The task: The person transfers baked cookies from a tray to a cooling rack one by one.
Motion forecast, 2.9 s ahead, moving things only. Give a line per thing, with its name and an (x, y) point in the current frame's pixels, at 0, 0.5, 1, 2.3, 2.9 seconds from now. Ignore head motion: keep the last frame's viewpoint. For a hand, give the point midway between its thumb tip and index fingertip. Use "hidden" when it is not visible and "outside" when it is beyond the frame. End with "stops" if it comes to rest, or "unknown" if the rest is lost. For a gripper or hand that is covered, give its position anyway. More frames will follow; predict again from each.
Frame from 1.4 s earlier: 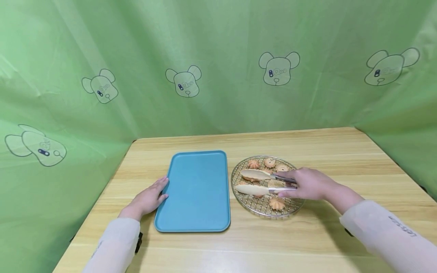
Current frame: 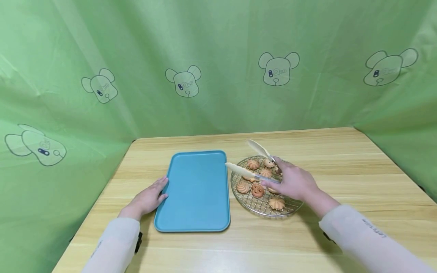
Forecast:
cream-tipped metal tongs: (264, 168) (276, 163) (293, 159) (319, 169) (323, 174)
right hand: (279, 168) (291, 163) (307, 160) (333, 172) (337, 179)

